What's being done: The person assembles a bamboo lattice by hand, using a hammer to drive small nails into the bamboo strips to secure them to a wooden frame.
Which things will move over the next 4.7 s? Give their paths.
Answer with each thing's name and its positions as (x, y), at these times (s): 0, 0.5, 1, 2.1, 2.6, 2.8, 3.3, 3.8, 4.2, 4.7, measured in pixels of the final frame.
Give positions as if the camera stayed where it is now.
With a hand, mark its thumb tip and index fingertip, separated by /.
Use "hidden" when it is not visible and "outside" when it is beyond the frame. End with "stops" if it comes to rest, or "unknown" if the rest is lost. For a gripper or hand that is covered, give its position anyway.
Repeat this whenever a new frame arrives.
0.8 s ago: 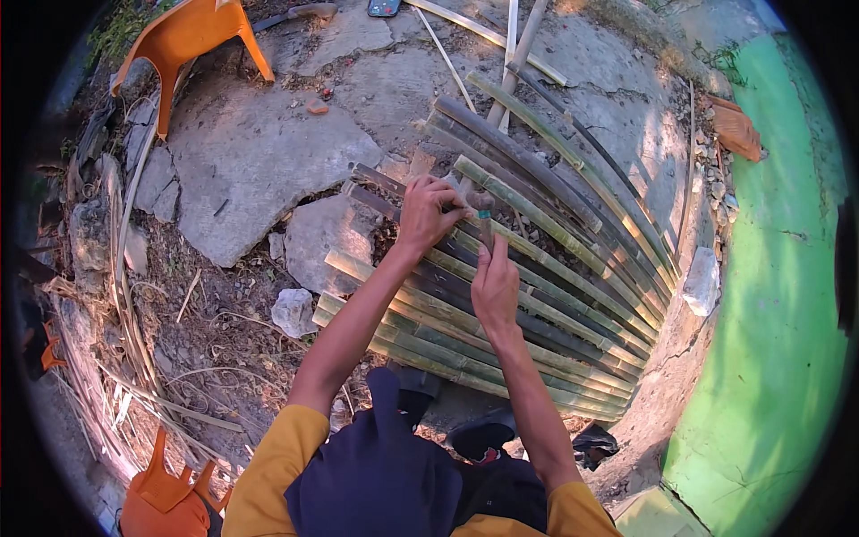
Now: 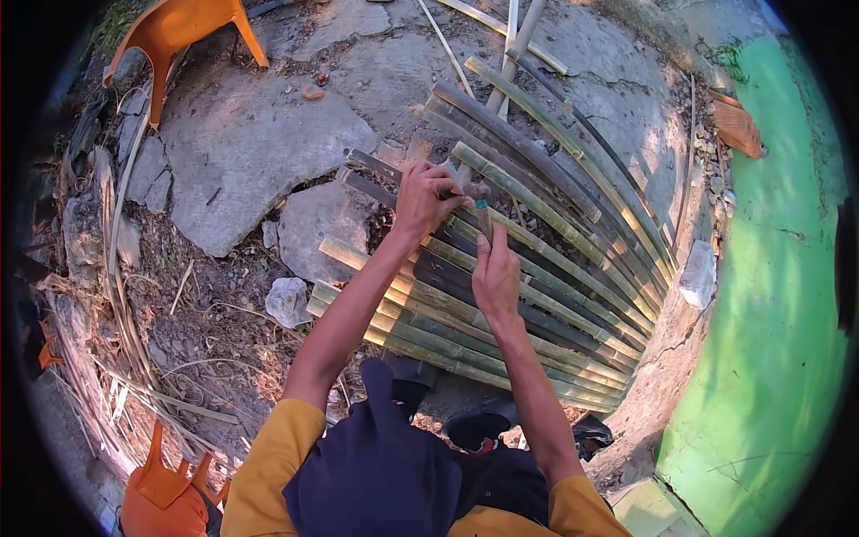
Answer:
hammer with green-banded wooden handle: (485, 217) (478, 221) (478, 222) (496, 224) (480, 218) (490, 223) (479, 219) (521, 217) (504, 222) (483, 219)
left hand: (463, 199)/(455, 190) (461, 196)/(453, 190) (459, 196)/(455, 189) (460, 194)/(456, 190) (459, 194)/(456, 189) (458, 195)/(456, 189) (458, 195)/(456, 191) (459, 196)/(453, 192) (453, 198)/(451, 191) (439, 185)/(437, 173)
right hand: (481, 235)/(488, 220) (474, 238)/(482, 229) (474, 239)/(480, 233) (484, 235)/(490, 233) (479, 234)/(487, 234) (481, 235)/(488, 236) (474, 230)/(483, 234) (498, 225)/(500, 229) (496, 232)/(497, 239) (480, 232)/(482, 235)

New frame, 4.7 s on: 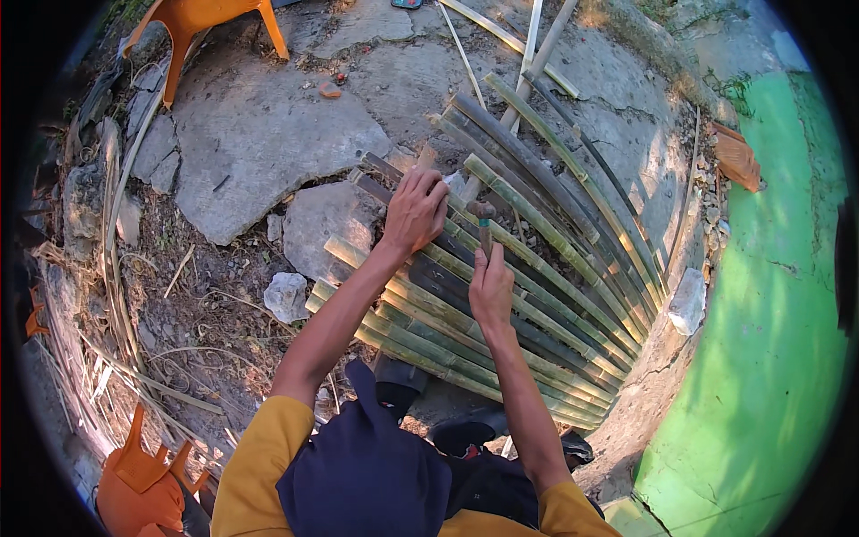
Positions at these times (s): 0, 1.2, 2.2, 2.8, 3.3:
hammer with green-banded wooden handle: (485, 232) (493, 237) (490, 227) (524, 228) (601, 428)
left hand: (445, 196)/(444, 184) (447, 180)/(439, 174) (441, 172)/(431, 175) (438, 171)/(430, 172) (419, 189)/(420, 168)
right hand: (481, 245)/(483, 248) (487, 247)/(492, 250) (491, 236)/(496, 236) (519, 242)/(524, 243) (594, 435)/(597, 437)

